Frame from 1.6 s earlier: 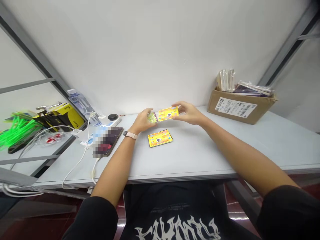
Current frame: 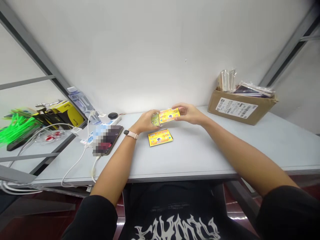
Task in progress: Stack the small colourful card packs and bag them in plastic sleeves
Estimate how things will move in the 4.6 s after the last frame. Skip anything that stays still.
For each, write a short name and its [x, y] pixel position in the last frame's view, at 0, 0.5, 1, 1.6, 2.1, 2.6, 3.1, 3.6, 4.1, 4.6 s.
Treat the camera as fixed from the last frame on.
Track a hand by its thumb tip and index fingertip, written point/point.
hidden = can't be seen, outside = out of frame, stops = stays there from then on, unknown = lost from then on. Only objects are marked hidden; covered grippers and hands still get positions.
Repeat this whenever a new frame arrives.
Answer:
clear plastic sleeve of card packs: [155, 119] [156, 120] [155, 118] [156, 116] [158, 117] [151, 114] [150, 113] [152, 115] stops
yellow card pack: [169, 115] [170, 115] [169, 115] [158, 115] [158, 117] [151, 114] [149, 113] [151, 116] stops
yellow card pack: [160, 138] [160, 138] [160, 138] [160, 138] [160, 138] [160, 138] [161, 135] [172, 109] [170, 117] [170, 115]
left hand: [159, 128]/[161, 113] [159, 128]/[161, 112] [161, 128]/[161, 112] [163, 125]/[161, 110] [164, 124]/[162, 109] [154, 119]/[152, 106] [152, 119]/[149, 106] [154, 121]/[153, 108] [154, 123]/[156, 110] [152, 121]/[153, 108]
right hand: [173, 121]/[172, 111] [174, 121]/[173, 111] [173, 121]/[172, 110] [167, 119]/[164, 116] [165, 123]/[160, 118] [164, 126]/[162, 123] [166, 141]/[159, 129] [174, 116]/[172, 106] [175, 122]/[170, 115] [174, 121]/[171, 115]

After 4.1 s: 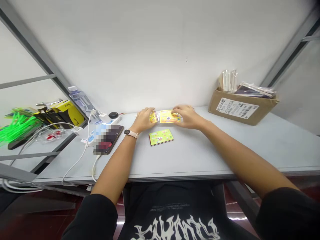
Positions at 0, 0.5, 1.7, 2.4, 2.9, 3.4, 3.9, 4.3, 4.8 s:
yellow card pack: [170, 117] [170, 115] [171, 116] [169, 117] [163, 118] [160, 115] [158, 115] [153, 112] [151, 112]
left hand: [154, 123]/[156, 109] [152, 121]/[153, 108] [152, 121]/[155, 110] [155, 124]/[160, 112] [161, 125]/[163, 111] [163, 122]/[163, 108] [163, 121]/[163, 107] [157, 119]/[154, 103] [155, 118]/[153, 104]
right hand: [175, 122]/[170, 115] [174, 121]/[172, 115] [177, 121]/[171, 118] [177, 122]/[171, 119] [168, 124]/[163, 113] [166, 119]/[164, 115] [164, 122]/[161, 120] [164, 130]/[164, 129] [168, 143]/[159, 131]

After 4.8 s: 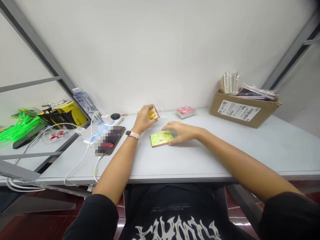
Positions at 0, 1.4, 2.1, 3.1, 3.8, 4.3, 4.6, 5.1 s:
clear plastic sleeve of card packs: [153, 113] [152, 116] [155, 117] [158, 120] [159, 118] [159, 120] [159, 118] [157, 117]
lime green card pack: [162, 138] [170, 112] [169, 115] [166, 118] [162, 117] [159, 120] [159, 118] [157, 117]
left hand: [156, 120]/[155, 106] [153, 122]/[153, 107] [157, 124]/[158, 109] [162, 128]/[163, 112] [163, 126]/[162, 110] [164, 126]/[164, 111] [164, 125]/[163, 110] [161, 124]/[160, 109]
right hand: [169, 144]/[161, 133] [175, 118]/[171, 111] [174, 121]/[171, 111] [170, 122]/[168, 112] [170, 118]/[168, 117] [166, 128]/[162, 121] [167, 125]/[163, 118] [167, 124]/[165, 119]

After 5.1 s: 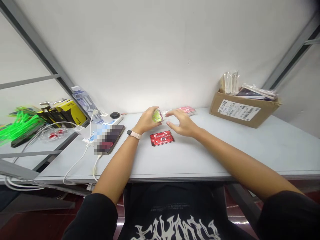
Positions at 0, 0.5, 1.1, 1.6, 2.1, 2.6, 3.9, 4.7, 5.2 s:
red card pack: [162, 138] [162, 138] [169, 115] [173, 113] [172, 115] [171, 114] [160, 119] [153, 115] [153, 115]
right hand: [167, 123]/[165, 118] [169, 144]/[162, 133] [176, 122]/[173, 109] [177, 120]/[172, 109] [177, 121]/[174, 108] [176, 120]/[174, 107] [167, 122]/[163, 120] [168, 146]/[166, 136] [168, 146]/[166, 134]

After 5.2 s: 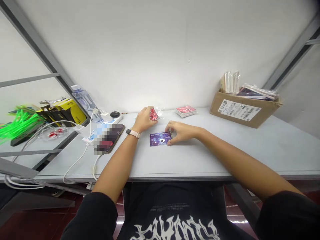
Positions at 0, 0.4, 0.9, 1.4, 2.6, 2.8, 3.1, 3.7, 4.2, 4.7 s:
clear plastic sleeve of card packs: [154, 115] [153, 115] [154, 115] [157, 117] [158, 118] [159, 118] [159, 117] [159, 117] [160, 116] [161, 115]
dark purple card pack: [161, 139] [162, 130] [176, 108] [174, 114] [171, 115] [167, 118] [163, 116] [159, 117] stops
left hand: [155, 121]/[154, 108] [155, 121]/[154, 108] [155, 121]/[155, 108] [158, 123]/[160, 109] [161, 125]/[163, 110] [162, 126]/[165, 110] [162, 124]/[164, 110] [164, 124]/[164, 109] [165, 123]/[165, 108] [166, 122]/[164, 106]
right hand: [168, 145]/[166, 134] [169, 134]/[168, 127] [177, 104]/[183, 107] [175, 109]/[181, 113] [174, 109]/[178, 114] [172, 112]/[175, 120] [172, 115]/[171, 116] [164, 125]/[160, 120] [164, 125]/[160, 116] [164, 125]/[161, 112]

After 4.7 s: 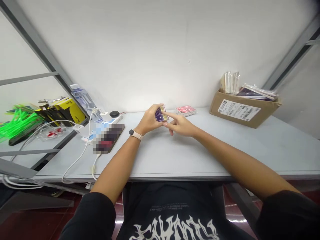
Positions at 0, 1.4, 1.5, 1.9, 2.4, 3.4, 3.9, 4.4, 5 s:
clear plastic sleeve of card packs: [161, 115] [169, 121] [169, 121] [167, 120] stops
dark purple card pack: [159, 115] [169, 123] [169, 123] [167, 122] [167, 121] stops
left hand: [166, 121]/[164, 105] [170, 117]/[166, 108] [168, 116]/[166, 109] [167, 116]/[165, 109] [166, 113]/[165, 109] [161, 109]/[160, 110] [165, 113]/[158, 112] [164, 115]/[157, 109] [166, 117]/[159, 114]
right hand: [164, 125]/[161, 112] [175, 107]/[174, 110] [175, 108]/[174, 109] [172, 109]/[176, 100] [173, 109]/[173, 109] [175, 110]/[172, 113] [170, 112]/[172, 110] [171, 112]/[173, 104] [171, 112]/[172, 109]

